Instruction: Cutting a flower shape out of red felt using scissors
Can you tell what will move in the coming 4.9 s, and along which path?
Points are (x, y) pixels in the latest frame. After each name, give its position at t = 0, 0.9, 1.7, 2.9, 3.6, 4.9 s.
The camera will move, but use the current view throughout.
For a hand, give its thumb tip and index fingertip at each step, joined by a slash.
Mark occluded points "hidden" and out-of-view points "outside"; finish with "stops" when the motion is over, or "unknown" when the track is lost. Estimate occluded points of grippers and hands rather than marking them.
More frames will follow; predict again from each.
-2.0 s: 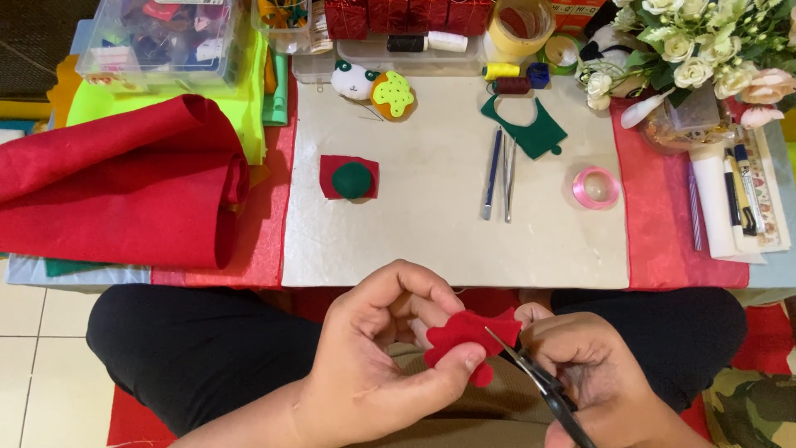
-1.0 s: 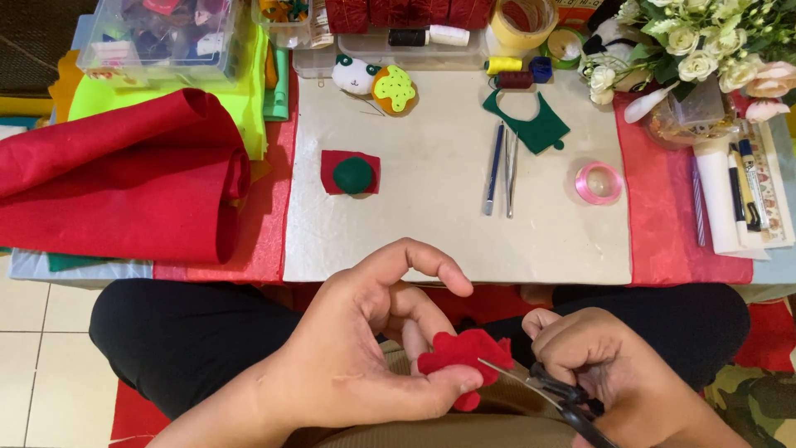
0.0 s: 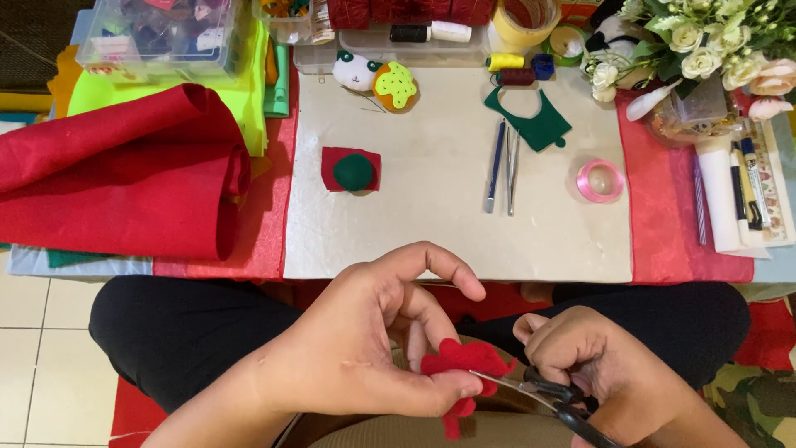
black-handled scissors: (542, 397) (534, 388) (533, 373) (529, 375) (529, 371) (508, 215)
red felt flower: (463, 367) (467, 364) (476, 349) (501, 358) (498, 354) (439, 203)
left hand: (480, 387)/(482, 303) (484, 381)/(481, 300) (489, 371)/(465, 296) (504, 352)/(478, 356) (498, 349)/(467, 355) (443, 192)/(432, 190)
right hand: (563, 436)/(591, 393) (572, 441)/(574, 385) (572, 443)/(571, 381) (553, 431)/(538, 398) (550, 430)/(553, 387) (488, 232)/(505, 260)

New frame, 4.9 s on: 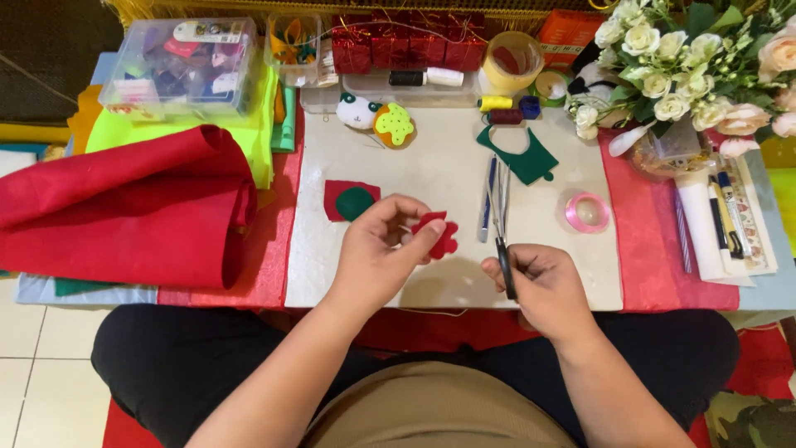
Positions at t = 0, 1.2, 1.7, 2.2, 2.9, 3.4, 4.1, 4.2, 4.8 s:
black-handled scissors: (501, 245) (513, 363) (516, 365) (523, 376) (535, 390) (538, 392) stops
red felt flower: (437, 234) (479, 343) (480, 347) (478, 363) (473, 371) (466, 364) stops
left hand: (440, 224)/(430, 222) (489, 329)/(465, 345) (489, 335)/(462, 344) (492, 355)/(465, 363) (490, 370)/(476, 367) (484, 369)/(467, 365) (480, 363)/(465, 360) (482, 362)/(466, 362) (486, 366)/(458, 369)
right hand: (484, 261)/(500, 288) (515, 425)/(455, 339) (521, 422)/(478, 372) (545, 435)/(541, 411) (557, 436)/(574, 400) (550, 438)/(583, 397) (557, 437)/(591, 399) (558, 438)/(592, 400) outside/(580, 392)

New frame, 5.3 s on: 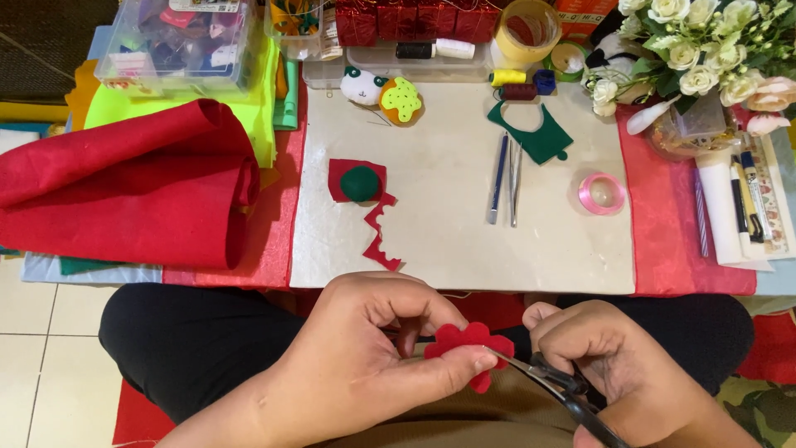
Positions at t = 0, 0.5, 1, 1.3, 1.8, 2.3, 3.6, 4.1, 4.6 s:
black-handled scissors: (550, 383) (551, 382) (551, 369) (547, 368) (541, 363) (538, 363) (538, 371) (533, 369) (536, 344)
red felt flower: (470, 352) (472, 351) (481, 337) (484, 337) (484, 337) (484, 330) (515, 349) (502, 344) (494, 329)
left hand: (492, 359)/(465, 362) (498, 359)/(485, 368) (504, 345)/(486, 337) (505, 337)/(476, 342) (501, 338)/(468, 348) (498, 337)/(480, 312) (512, 341)/(489, 330) (504, 336)/(479, 328) (497, 316)/(472, 312)
right hand: (584, 441)/(597, 384) (586, 437)/(602, 384) (589, 444)/(591, 378) (575, 447)/(580, 389) (569, 447)/(572, 378) outside/(561, 390) outside/(489, 361) (537, 443)/(536, 395) (540, 424)/(562, 376)

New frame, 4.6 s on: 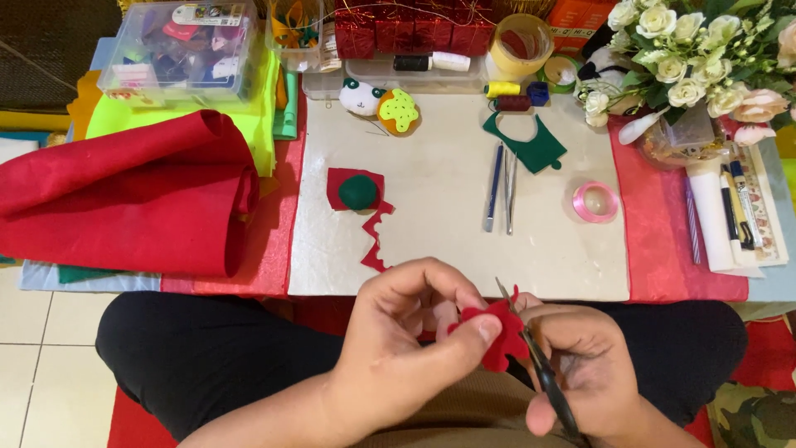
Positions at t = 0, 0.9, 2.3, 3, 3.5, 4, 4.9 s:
black-handled scissors: (534, 348) (523, 306) (529, 318) (507, 259) (479, 224) (476, 211) (476, 211)
red felt flower: (493, 333) (466, 278) (465, 297) (463, 281) (448, 241) (452, 262) (442, 241)
left hand: (495, 321)/(471, 317) (476, 263)/(469, 258) (476, 283)/(466, 282) (467, 275)/(465, 237) (430, 250)/(422, 244) (424, 277)/(434, 283) (446, 242)/(440, 236)
right hand: (538, 426)/(559, 381) (532, 352)/(537, 335) (543, 381)/(570, 341) (504, 286)/(547, 297) (471, 249)/(494, 225) (458, 273)/(467, 280) (463, 267)/(464, 248)

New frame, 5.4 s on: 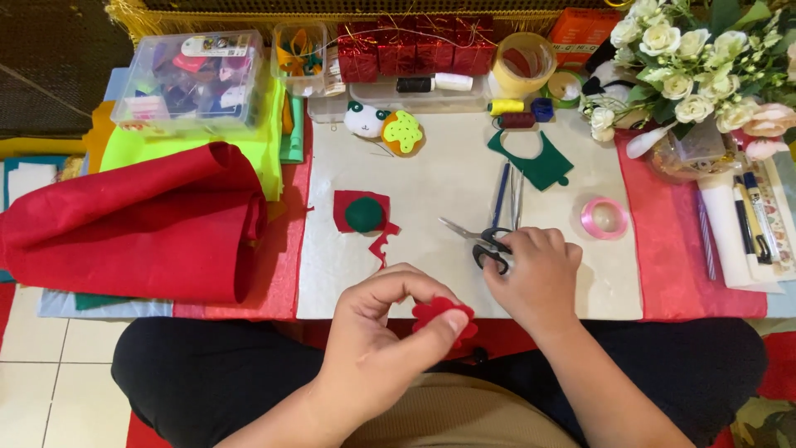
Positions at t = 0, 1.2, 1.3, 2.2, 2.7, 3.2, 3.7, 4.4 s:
black-handled scissors: (483, 243) (518, 373) (520, 372) (576, 353) (531, 347) (506, 361) (513, 367) (518, 365)
red felt flower: (444, 320) (444, 369) (443, 370) (457, 364) (477, 354) (469, 354) (484, 364) (488, 365)
left hand: (459, 314)/(454, 315) (465, 383)/(462, 365) (465, 382)/(457, 371) (490, 378)/(475, 369) (475, 347)/(466, 337) (476, 350)/(468, 336) (489, 361)/(478, 340) (487, 363)/(475, 346)
right hand: (491, 260)/(504, 244) (514, 436)/(552, 356) (513, 432)/(553, 358) (585, 429)/(579, 324) (513, 388)/(511, 348) (469, 394)/(523, 346) (472, 394)/(533, 354) (478, 397)/(536, 359)

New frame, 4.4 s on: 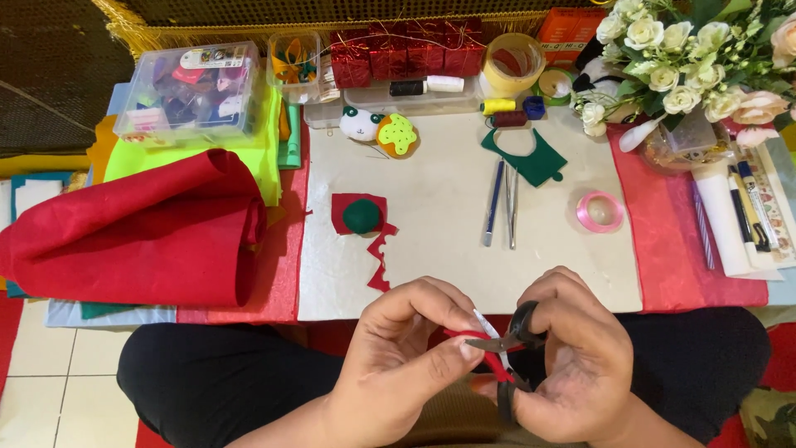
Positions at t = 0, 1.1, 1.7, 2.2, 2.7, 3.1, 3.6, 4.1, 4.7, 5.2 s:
black-handled scissors: (507, 348) (506, 349) (501, 264) (489, 326) (490, 325) (494, 268) (476, 251) (476, 248) (480, 251) (485, 256)
red felt flower: (478, 350) (457, 346) (451, 312) (432, 327) (432, 329) (447, 304) (450, 283) (486, 262) (445, 294) (444, 322)
left hand: (477, 348)/(465, 331) (465, 344)/(450, 333) (445, 308)/(440, 268) (438, 325)/(443, 321) (439, 323)/(437, 323) (431, 292)/(428, 248) (436, 297)/(441, 276) (394, 247)/(379, 211) (445, 304)/(428, 276) (464, 337)/(455, 309)
right hand: (472, 385)/(528, 346) (474, 384)/(531, 359) (492, 290)/(534, 296) (464, 367)/(514, 318) (465, 366)/(520, 326) (491, 291)/(536, 287) (480, 262)/(480, 264) (500, 274)/(499, 277) (481, 269)/(499, 249) (493, 275)/(503, 255)

